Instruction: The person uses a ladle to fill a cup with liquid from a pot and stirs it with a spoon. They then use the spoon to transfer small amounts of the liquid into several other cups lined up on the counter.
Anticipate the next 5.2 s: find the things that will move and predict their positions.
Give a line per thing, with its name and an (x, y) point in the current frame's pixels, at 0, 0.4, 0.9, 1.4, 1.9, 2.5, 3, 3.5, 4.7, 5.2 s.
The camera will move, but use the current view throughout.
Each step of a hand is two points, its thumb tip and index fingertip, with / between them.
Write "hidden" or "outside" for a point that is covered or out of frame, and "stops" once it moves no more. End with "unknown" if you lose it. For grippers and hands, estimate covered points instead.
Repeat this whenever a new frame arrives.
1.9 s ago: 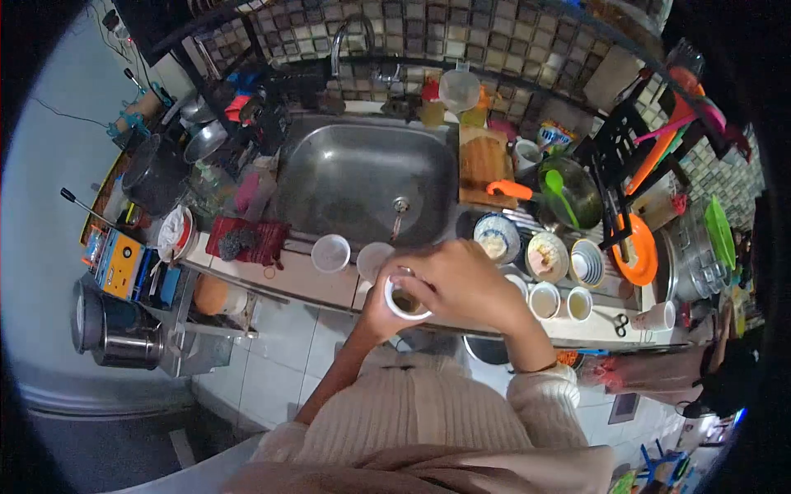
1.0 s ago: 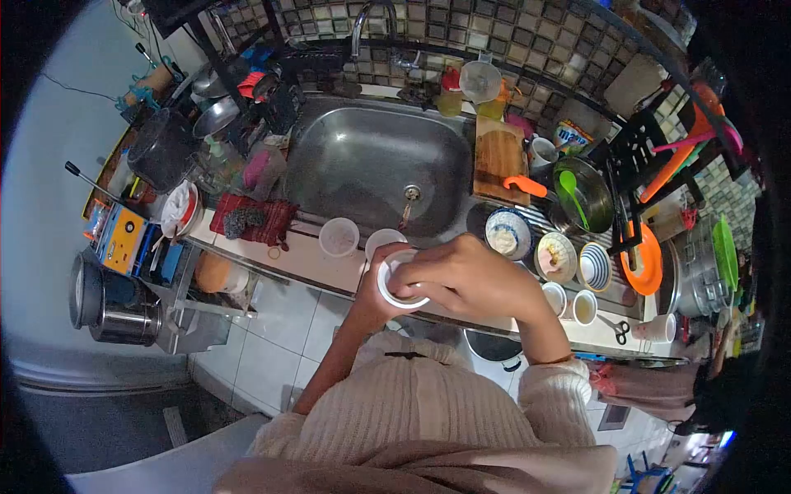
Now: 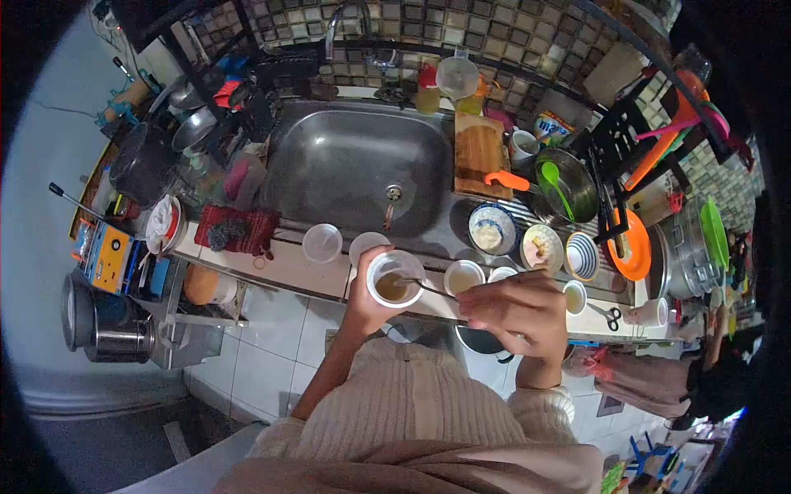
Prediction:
white plastic cup of yellowish liquid: (395, 279) (409, 282) (420, 278) (442, 271) (448, 266) (460, 259) (509, 245) (507, 255) (409, 288) (402, 286)
metal spoon: (431, 289) (510, 245) (531, 228) (524, 220) (527, 213) (542, 207) (568, 226) (538, 246) (417, 291) (391, 279)
left hand: (417, 300)/(388, 249) (427, 306)/(406, 251) (439, 302)/(418, 247) (459, 291)/(433, 241) (468, 285)/(436, 238) (480, 278)/(450, 231) (522, 268)/(506, 215) (524, 277)/(501, 223) (427, 307)/(400, 250) (419, 304)/(393, 252)
right hand: (475, 317)/(471, 315) (590, 249)/(589, 240) (558, 239)/(566, 229) (536, 230)/(538, 218) (537, 211)/(538, 200) (574, 198)/(576, 189) (618, 237)/(621, 227) (560, 261)/(557, 252) (447, 316)/(430, 304) (421, 289)/(404, 279)

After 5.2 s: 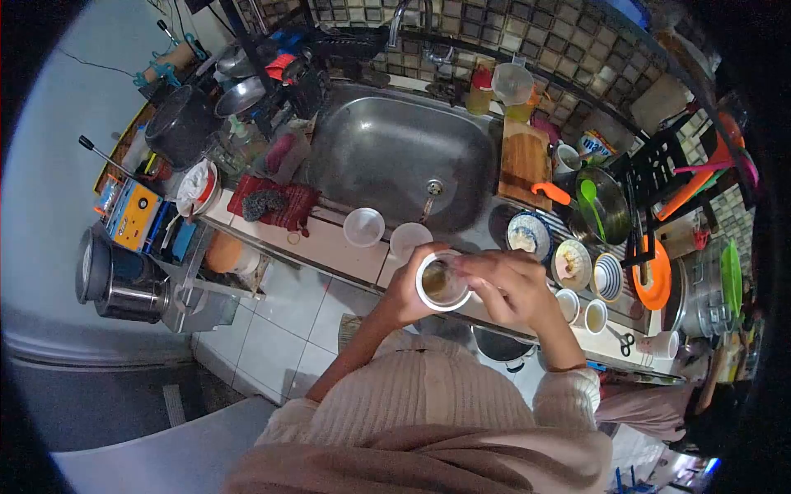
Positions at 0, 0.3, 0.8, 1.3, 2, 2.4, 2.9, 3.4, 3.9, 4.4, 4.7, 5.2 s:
metal spoon: (445, 272) (435, 267) (435, 277) (445, 279) (456, 280) (465, 284) (458, 291) (454, 290) (463, 280) (458, 281) (460, 286) (477, 277)
left hand: (457, 301)/(441, 246) (448, 296)/(432, 242) (448, 293)/(429, 244) (449, 295)/(430, 244) (451, 299)/(434, 248) (455, 296)/(439, 246) (457, 297)/(443, 247) (458, 299)/(444, 250) (461, 303)/(449, 258) stops
right hand: (471, 285)/(459, 273) (465, 284)/(445, 266) (461, 303)/(450, 289) (464, 319)/(462, 307) (475, 317)/(476, 305) (486, 323)/(489, 313) (473, 317)/(475, 308) (471, 313)/(477, 305) (476, 281)/(477, 274) (473, 277)/(475, 272) (470, 287)/(471, 279) (491, 302)/(496, 293)

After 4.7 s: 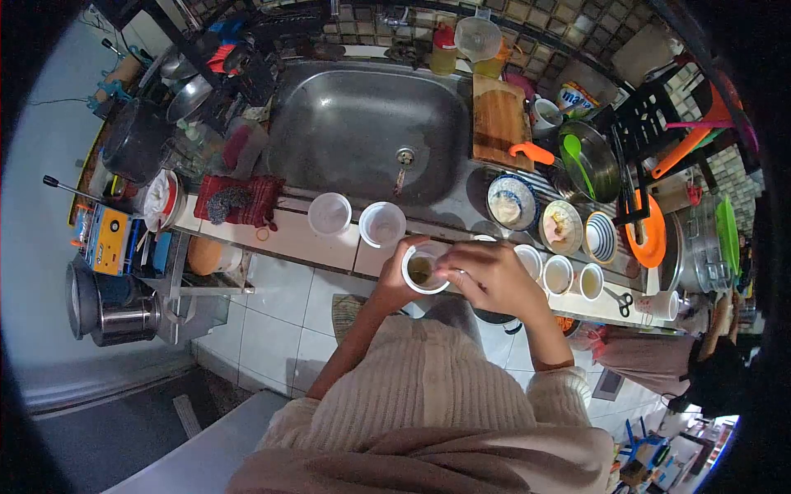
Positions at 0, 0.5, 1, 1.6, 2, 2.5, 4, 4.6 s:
metal spoon: (435, 274) (454, 263) (486, 264) (544, 205) (543, 196) (543, 197) (458, 283) (447, 276)
right hand: (447, 274)/(448, 265) (473, 290)/(477, 280) (526, 275)/(527, 271) (592, 200)/(586, 199) (569, 189)/(566, 191) (573, 184)/(568, 188) (477, 313)/(479, 307) (462, 302)/(468, 294)

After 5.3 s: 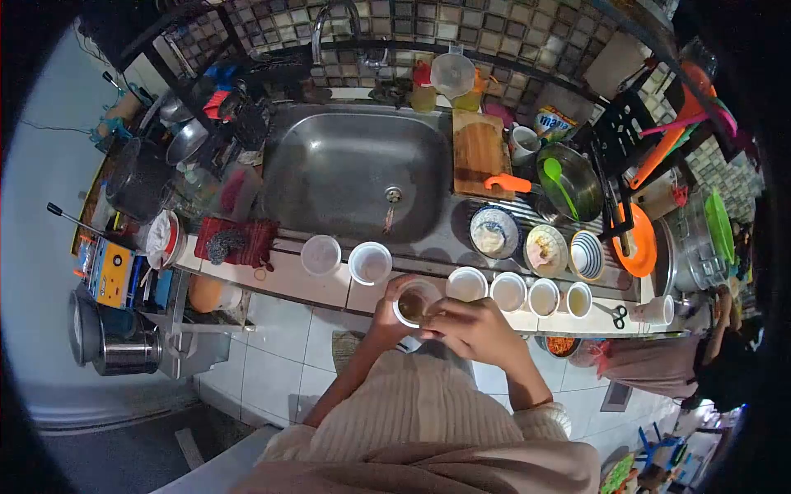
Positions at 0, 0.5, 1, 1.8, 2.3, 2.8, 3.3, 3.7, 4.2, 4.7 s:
white plastic cup of yellowish liquid: (417, 304) (419, 288) stops
metal spoon: (418, 317) (424, 303) (445, 287) (449, 287) (431, 292) (415, 290) (412, 282) (414, 283) (415, 294) (424, 289)
left hand: (433, 320)/(412, 278) (437, 308)/(412, 265) (436, 301)/(416, 266) stops
right hand: (439, 333)/(433, 327) (439, 324)/(434, 312) (466, 293)/(466, 287) (483, 284)/(476, 287) (451, 297)/(453, 291) (430, 300)/(431, 291) (428, 278)/(425, 271) (425, 285)/(422, 276) (428, 311)/(425, 303) (441, 306)/(436, 295)

